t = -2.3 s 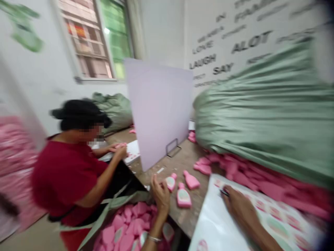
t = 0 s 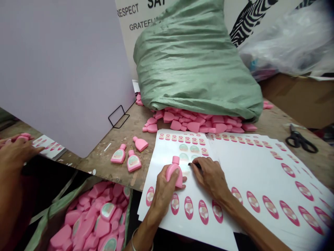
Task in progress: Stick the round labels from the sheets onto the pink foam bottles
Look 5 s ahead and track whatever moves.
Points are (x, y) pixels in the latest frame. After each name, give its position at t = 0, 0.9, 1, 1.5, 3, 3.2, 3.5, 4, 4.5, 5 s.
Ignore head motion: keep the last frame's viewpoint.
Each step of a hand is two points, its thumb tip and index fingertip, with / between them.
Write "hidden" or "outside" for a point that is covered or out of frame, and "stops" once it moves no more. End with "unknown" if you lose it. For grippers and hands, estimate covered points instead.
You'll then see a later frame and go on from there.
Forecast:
black tweezers: (195, 165) (197, 167) (197, 167) (197, 168) hidden hidden hidden hidden (199, 180) (195, 178)
round green label: hidden hidden hidden hidden hidden hidden hidden (194, 165) (179, 178) (177, 178)

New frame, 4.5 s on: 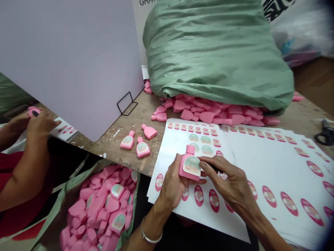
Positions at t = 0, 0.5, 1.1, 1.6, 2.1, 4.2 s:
black tweezers: (215, 169) (210, 167) (209, 165) (203, 149) (164, 113) (220, 142)
pink foam bottle: (190, 165) (190, 164) (189, 163) (183, 173) (151, 148) (145, 146)
pink foam bottle: hidden hidden hidden (160, 114) (158, 115) (188, 145)
round green label: (193, 165) (191, 165) (190, 164) (185, 174) hidden (142, 148)
left hand: (179, 153)/(194, 155) (180, 153)/(195, 154) (196, 164)/(196, 160) (189, 174)/(190, 167) (150, 146)/(152, 147) (182, 140)/(185, 143)
right hand: (203, 166)/(198, 160) (201, 165)/(197, 159) (203, 163)/(204, 151) (191, 152)/(193, 138) (161, 119)/(163, 112) (207, 140)/(209, 141)

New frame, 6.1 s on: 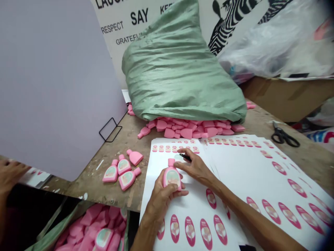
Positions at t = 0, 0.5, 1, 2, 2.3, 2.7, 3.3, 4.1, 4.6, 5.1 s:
black tweezers: (185, 157) (187, 156) (215, 138) (200, 159) (199, 160) (208, 159) (197, 162) (197, 155) (194, 134) (184, 174)
pink foam bottle: (172, 177) (134, 170) (139, 158) stops
pink foam bottle: hidden hidden (201, 137) (185, 164) (184, 164) (181, 162) (180, 163) (184, 162) (142, 161) (135, 160)
pink foam bottle: hidden hidden hidden hidden hidden hidden hidden (188, 133) (187, 132) (175, 164)
round green label: (172, 178) (135, 171) hidden hidden hidden hidden hidden hidden hidden hidden
round green label: hidden hidden (190, 161) hidden hidden (190, 157) (181, 162) (185, 162) (143, 161) hidden
left hand: (177, 181)/(176, 171) (136, 162)/(134, 164) (151, 163)/(149, 156) (193, 159)/(188, 159) (192, 158)/(188, 158) (176, 152)/(185, 157) (173, 152)/(184, 156) (194, 168)/(191, 157) (142, 153)/(145, 156) (176, 153)/(178, 158)
right hand: (176, 161)/(178, 151) (184, 160)/(185, 148) (210, 140)/(212, 140) (199, 157)/(199, 160) (195, 159)/(198, 160) (197, 156)/(198, 157) (188, 160)/(185, 160) (186, 159)/(188, 147) (187, 134)/(191, 134) (183, 173)/(182, 168)

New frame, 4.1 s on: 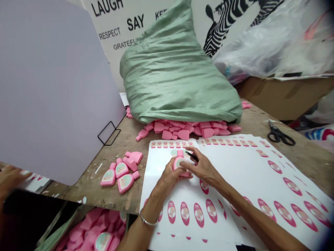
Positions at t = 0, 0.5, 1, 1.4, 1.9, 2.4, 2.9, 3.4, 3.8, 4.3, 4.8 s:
black tweezers: (192, 156) (190, 135) (180, 176) (193, 147) (193, 151) (201, 147) (197, 157) (195, 157) (195, 155) (193, 154) (196, 144)
pink foam bottle: (180, 163) (140, 163) (132, 163) stops
pink foam bottle: (184, 135) (183, 134) (171, 166) (179, 154) (177, 155) (175, 154) (177, 154) (175, 153) (176, 153) (174, 151) (175, 156)
round green label: (181, 164) (140, 164) hidden hidden hidden hidden hidden hidden hidden hidden hidden
round green label: hidden (184, 153) (184, 153) (184, 153) (184, 153) (187, 145) (178, 155) (176, 155) (176, 154) (175, 153) (176, 158)
left hand: (189, 169)/(186, 158) (138, 156)/(142, 159) (171, 155)/(174, 160) (186, 150)/(181, 151) (183, 148)/(181, 149) (179, 146)/(178, 149) (167, 143)/(180, 150) (166, 144)/(179, 150) (166, 142)/(179, 149) (180, 153)/(179, 149) (184, 161)/(180, 150)
right hand: (181, 161)/(184, 148) (183, 136)/(187, 136) (178, 174)/(178, 170) (192, 148)/(192, 149) (190, 150)/(192, 151) (194, 145)/(197, 147) (186, 153)/(182, 153) (183, 154)/(181, 153) (183, 152)/(181, 152) (182, 151)/(180, 150) (180, 148)/(182, 139)

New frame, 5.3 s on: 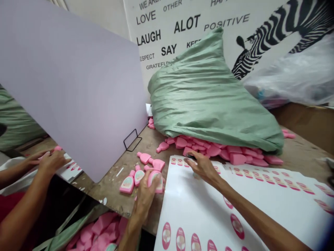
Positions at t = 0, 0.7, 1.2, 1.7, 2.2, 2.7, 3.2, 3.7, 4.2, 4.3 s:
black tweezers: (191, 157) (180, 150) (206, 171) (208, 175) (209, 174) (210, 174) (206, 172) (206, 174) (211, 175) (212, 175)
pink foam bottle: (156, 181) (154, 173) stops
pink foam bottle: hidden (171, 162) (194, 175) stops
left hand: (161, 175)/(160, 174) (175, 167)/(171, 160) (202, 171)/(195, 172) (199, 171)/(194, 174) (197, 170)/(194, 173) (197, 170)/(194, 172) (198, 170)/(194, 172) (195, 169)/(193, 172) (192, 167)/(192, 171) (192, 167)/(192, 171)
right hand: (186, 159)/(185, 156) (169, 153)/(175, 158) (208, 169)/(208, 171) (205, 174)/(207, 177) (207, 172)/(208, 176) (207, 172)/(209, 176) (205, 173)/(207, 176) (204, 174)/(206, 175) (205, 173)/(210, 175) (206, 172)/(211, 174)

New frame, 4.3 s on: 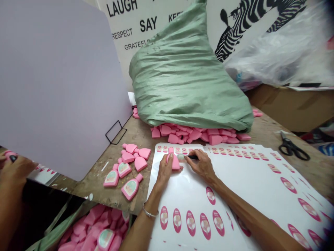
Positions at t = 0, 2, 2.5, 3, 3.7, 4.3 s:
black tweezers: (192, 158) (184, 158) (184, 159) (184, 160) (181, 154) (188, 167)
pink foam bottle: (173, 160) hidden hidden hidden (171, 160) (120, 173)
round green label: (181, 158) (172, 160) (172, 160) (172, 160) (172, 160) hidden
right hand: (187, 156)/(191, 156) (176, 157)/(175, 159) (176, 158)/(175, 158) (176, 158)/(175, 159) (172, 156)/(175, 149) (187, 167)/(185, 163)

